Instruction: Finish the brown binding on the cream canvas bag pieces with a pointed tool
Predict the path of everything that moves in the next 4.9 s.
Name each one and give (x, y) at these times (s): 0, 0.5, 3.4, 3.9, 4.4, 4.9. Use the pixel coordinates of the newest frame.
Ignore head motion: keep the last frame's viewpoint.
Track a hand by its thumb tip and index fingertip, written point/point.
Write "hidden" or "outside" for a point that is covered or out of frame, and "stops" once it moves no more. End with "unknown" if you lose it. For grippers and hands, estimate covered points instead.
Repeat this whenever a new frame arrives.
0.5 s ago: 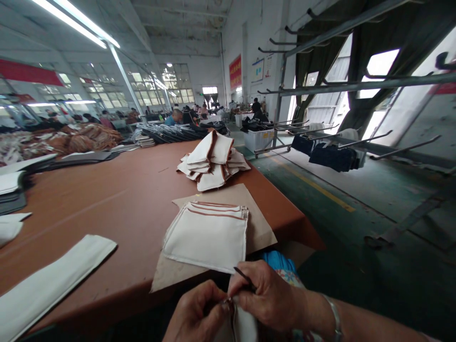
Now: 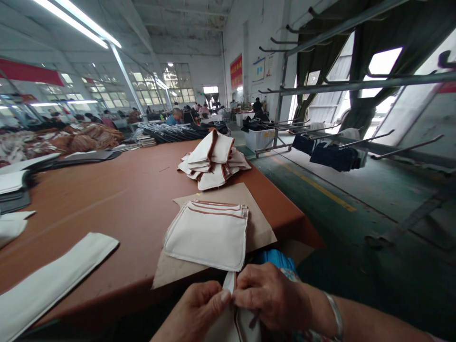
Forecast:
pointed metal tool with red handle: (246, 272) (247, 271) (220, 244) (220, 151) (239, 214) (243, 202)
cream canvas bag piece with brown binding: (235, 318) (238, 318) (213, 266) (197, 169) (208, 147) (208, 147)
left hand: (232, 290)/(218, 311) (232, 297)/(213, 324) unknown
right hand: (249, 305)/(238, 311) (238, 291)/(238, 298) (211, 291)/(204, 276) (201, 161)/(203, 164) (236, 223)/(237, 217) (236, 206)/(236, 213)

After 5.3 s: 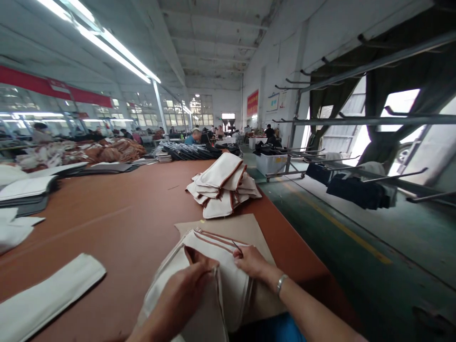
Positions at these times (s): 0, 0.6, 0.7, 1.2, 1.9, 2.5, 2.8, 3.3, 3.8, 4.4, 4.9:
pointed metal tool with red handle: (239, 250) (249, 305) (254, 321) (252, 315) outside (253, 326) (253, 329) (264, 341) outside outside (245, 310)
cream canvas bag piece with brown binding: (191, 306) outside outside outside outside outside outside outside outside outside outside
left hand: (208, 273)/(205, 286) outside outside outside outside outside outside outside outside outside outside
right hand: (232, 258)/(235, 260) outside/(219, 336) outside outside outside outside outside outside outside (246, 331)/(249, 337) outside

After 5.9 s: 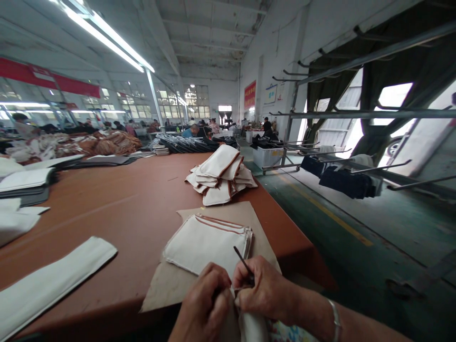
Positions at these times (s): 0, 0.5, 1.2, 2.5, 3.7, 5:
pointed metal tool with red handle: (244, 263) (250, 261) hidden (261, 285) (249, 243) (255, 270)
cream canvas bag piece with brown binding: (244, 323) (248, 322) (243, 326) (249, 325) (238, 308) (247, 325)
left hand: (226, 291)/(230, 304) (242, 295)/(236, 309) (240, 307)/(232, 315) (232, 311)/(231, 317) outside/(234, 325) (244, 302)/(240, 317)
right hand: (239, 304)/(239, 298) (241, 296)/(241, 295) (255, 317)/(244, 304) (246, 304)/(257, 308) (249, 267)/(240, 259) (246, 306)/(249, 301)

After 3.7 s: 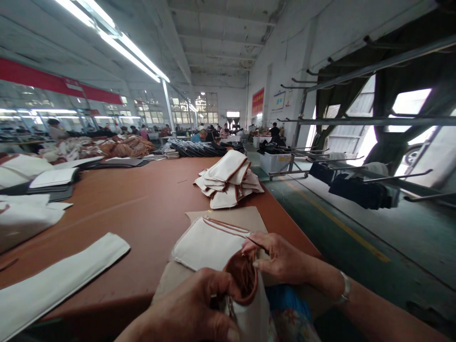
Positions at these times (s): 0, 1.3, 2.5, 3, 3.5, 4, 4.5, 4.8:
pointed metal tool with red handle: (256, 244) (262, 269) (274, 307) (286, 303) (258, 261) (252, 281) (260, 267) (261, 268)
cream canvas bag piece with brown binding: (246, 302) (252, 320) hidden hidden (253, 313) (257, 316) (259, 321) (258, 320)
left hand: (242, 341)/(242, 316) (252, 298)/(247, 312) unknown
right hand: (256, 266)/(247, 259) (253, 301)/(256, 298) (280, 315)/outside (272, 277)/(270, 300) (260, 287)/(250, 279) (261, 294)/(258, 296) (253, 306)/(253, 293) (260, 296)/(254, 295)

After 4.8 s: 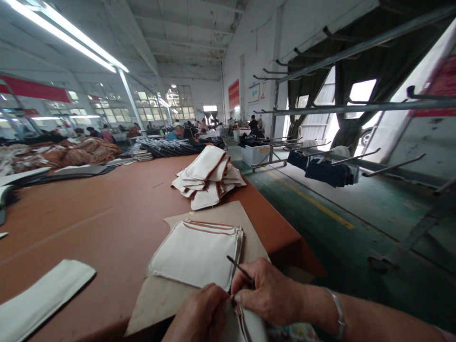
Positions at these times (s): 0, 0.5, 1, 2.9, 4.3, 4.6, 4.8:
pointed metal tool with red handle: (242, 271) (251, 283) (262, 298) (230, 177) (218, 238) (229, 234) (242, 261)
cream canvas bag piece with brown binding: (242, 325) (235, 328) (241, 338) (201, 172) stops
cream canvas bag piece with brown binding: (196, 256) (196, 256) (196, 256) (196, 256) hidden (200, 309) (242, 331)
left hand: (226, 301)/(228, 320) (227, 284)/(225, 315) (236, 303)/(220, 326) (202, 251)/(205, 243) unknown
right hand: (241, 302)/(235, 302) (249, 313)/(239, 316) (251, 310)/(244, 310) (221, 181)/(222, 184) (222, 242)/(219, 240) (215, 251)/(208, 248) (228, 298)/(219, 286)

